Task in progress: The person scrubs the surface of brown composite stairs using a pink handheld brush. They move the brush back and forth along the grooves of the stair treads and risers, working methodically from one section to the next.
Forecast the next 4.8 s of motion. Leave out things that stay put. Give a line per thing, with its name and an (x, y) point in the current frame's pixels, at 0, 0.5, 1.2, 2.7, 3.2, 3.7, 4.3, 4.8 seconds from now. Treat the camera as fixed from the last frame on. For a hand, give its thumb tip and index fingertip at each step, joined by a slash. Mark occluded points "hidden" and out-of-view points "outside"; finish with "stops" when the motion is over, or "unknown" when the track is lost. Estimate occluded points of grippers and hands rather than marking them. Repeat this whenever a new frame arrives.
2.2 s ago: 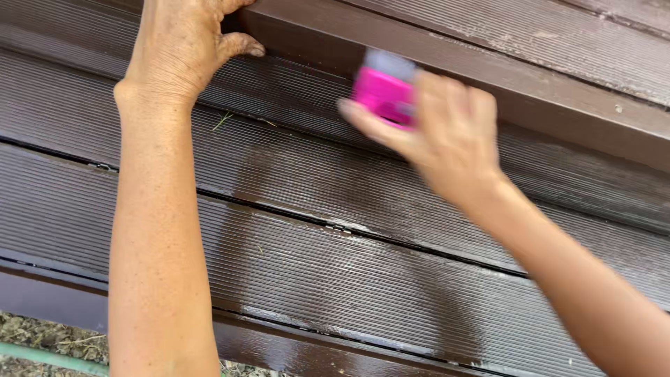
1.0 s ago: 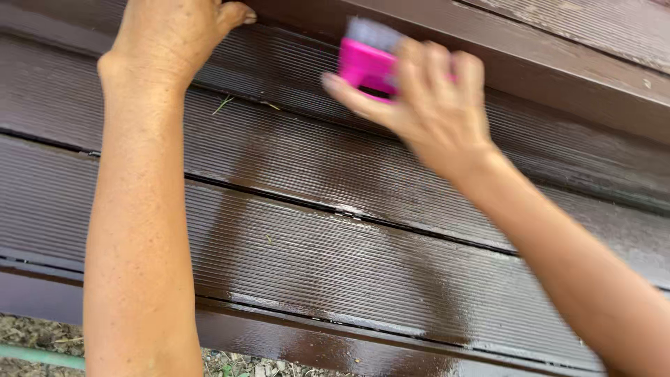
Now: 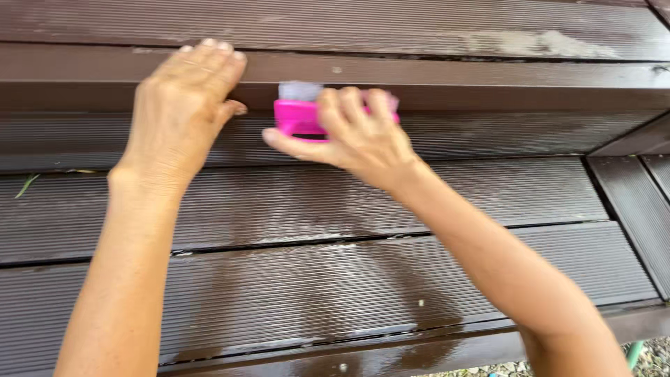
pink scrub brush: (327, 111) (458, 115) (504, 119) (644, 69) (655, 61) (621, 38) (521, 44) (277, 36)
left hand: (233, 109)/(227, 59) (289, 113)/(297, 60) (461, 100)/(491, 69) (454, 110)/(472, 75) (463, 108)/(482, 71) (343, 106)/(340, 63) (188, 102)/(160, 58) (109, 100)/(74, 48)
right hand: (350, 119)/(293, 140) (445, 133)/(455, 128) (514, 131)/(506, 131) (620, 85)/(669, 42) (622, 78)/(639, 8) (583, 47)/outside (497, 71)/(468, 4) (291, 69)/(262, 11)

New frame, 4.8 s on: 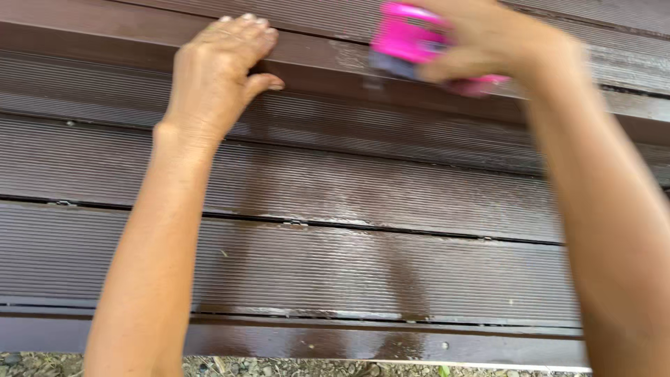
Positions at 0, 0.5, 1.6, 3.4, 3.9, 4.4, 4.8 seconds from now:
pink scrub brush: (429, 47) (277, 49) (243, 71) (290, 88) (506, 125) (636, 150) (641, 153)
left hand: (276, 84)/(269, 38) (217, 74)/(200, 39) (166, 60)/(162, 17) (166, 72)/(151, 29) (228, 91)/(221, 42) (372, 112)/(392, 66) (402, 119)/(422, 74)
right hand: (438, 79)/(418, 23) (312, 83)/(277, 46) (263, 95)/(207, 89) (304, 107)/(255, 103) (477, 130)/(467, 122) (602, 149)/(654, 139) (597, 163)/outside

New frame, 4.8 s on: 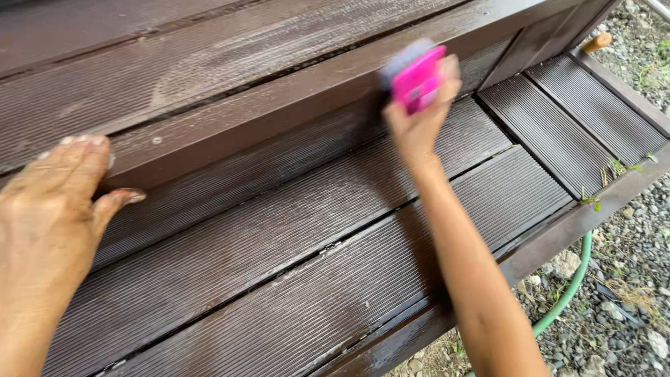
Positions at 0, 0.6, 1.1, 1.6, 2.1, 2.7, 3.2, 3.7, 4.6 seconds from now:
pink scrub brush: (417, 76) (442, 96) (379, 122) (368, 129) (363, 146) (346, 161) (345, 166) (395, 134) (468, 95)
left hand: (129, 198)/(97, 147) (127, 192)/(90, 155) (122, 195)/(88, 166) (106, 186)/(94, 164) (145, 192)/(121, 151) (352, 79)/(352, 42) (349, 81)/(355, 46) (351, 86)/(357, 53) (347, 85)/(355, 54)
right hand: (395, 102)/(439, 68) (417, 98)/(474, 85) (376, 108)/(422, 100) (375, 115)/(412, 113) (381, 126)/(407, 128) (339, 152)/(343, 149) (346, 149)/(353, 149) (408, 118)/(411, 124) (472, 75)/(506, 87)

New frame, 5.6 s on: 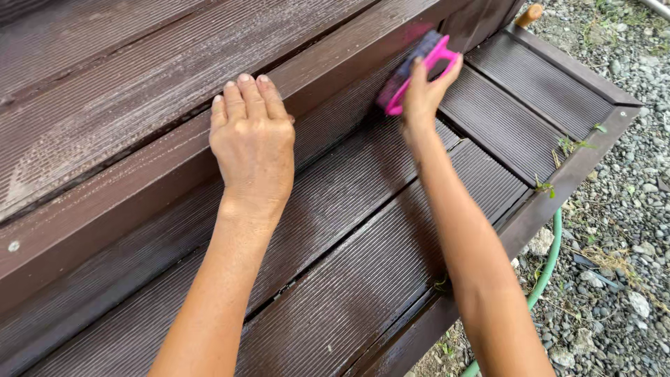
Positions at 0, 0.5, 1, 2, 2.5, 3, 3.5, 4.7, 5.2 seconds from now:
pink scrub brush: (419, 73) (383, 98) (328, 142) (263, 183) (237, 190) (199, 206) (150, 249) (242, 168) (266, 161)
left hand: (281, 111)/(267, 81) (272, 111)/(268, 76) (260, 118)/(252, 76) (214, 133)/(211, 99) (162, 168)/(140, 134) (157, 164)/(141, 124) (95, 192)/(81, 161) (93, 203)/(75, 183) (202, 156)/(185, 120)
right hand: (411, 62)/(460, 54) (375, 89)/(423, 85) (328, 130)/(374, 125) (261, 169)/(314, 157) (230, 177)/(298, 157) (200, 217)/(223, 179) (159, 264)/(132, 238) (254, 191)/(250, 162) (280, 176)/(282, 146)

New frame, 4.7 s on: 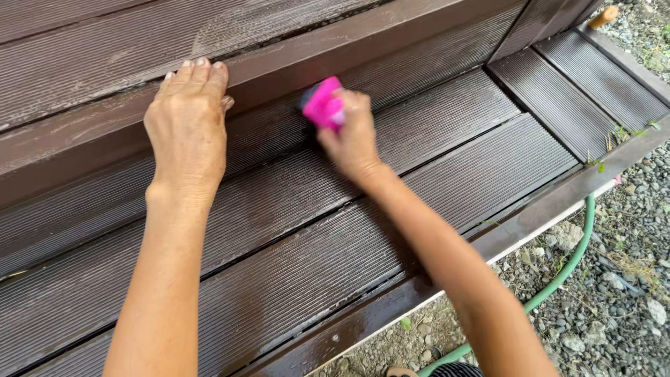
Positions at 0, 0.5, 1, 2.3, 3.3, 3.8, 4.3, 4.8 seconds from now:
pink scrub brush: (325, 105) (345, 104) (402, 107) (495, 63) (499, 49) (449, 76) (439, 69) (380, 104)
left hand: (224, 93)/(219, 71) (309, 76)/(307, 41) (404, 38)/(406, 1) (403, 43)/(413, 10) (397, 48)/(409, 13) (403, 47)/(411, 10) (412, 47)/(411, 23) (368, 58)/(371, 53)
right hand: (326, 131)/(336, 98) (350, 122)/(365, 90) (385, 93)/(421, 63) (501, 42)/(521, 54) (513, 23)/(551, 24) (443, 69)/(490, 54) (414, 80)/(475, 60) (377, 93)/(404, 80)

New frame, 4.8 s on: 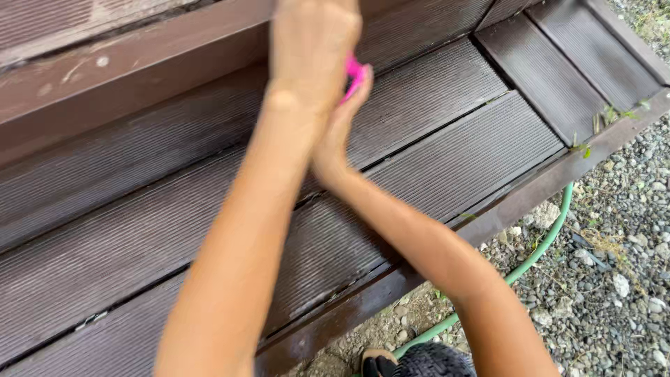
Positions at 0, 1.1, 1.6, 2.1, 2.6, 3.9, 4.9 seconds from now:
pink scrub brush: (352, 78) (231, 82) (197, 94) (207, 80) (120, 118) (39, 140) outside
left hand: (334, 22)/(337, 16) (123, 90)/(121, 100) (67, 104)/(68, 118) (84, 91)/(73, 83) outside outside outside
right hand: (347, 65)/(379, 48) (228, 114)/(260, 70) (195, 114)/(231, 70) (209, 101)/(248, 62) (134, 143)/(157, 82) (84, 158)/outside outside

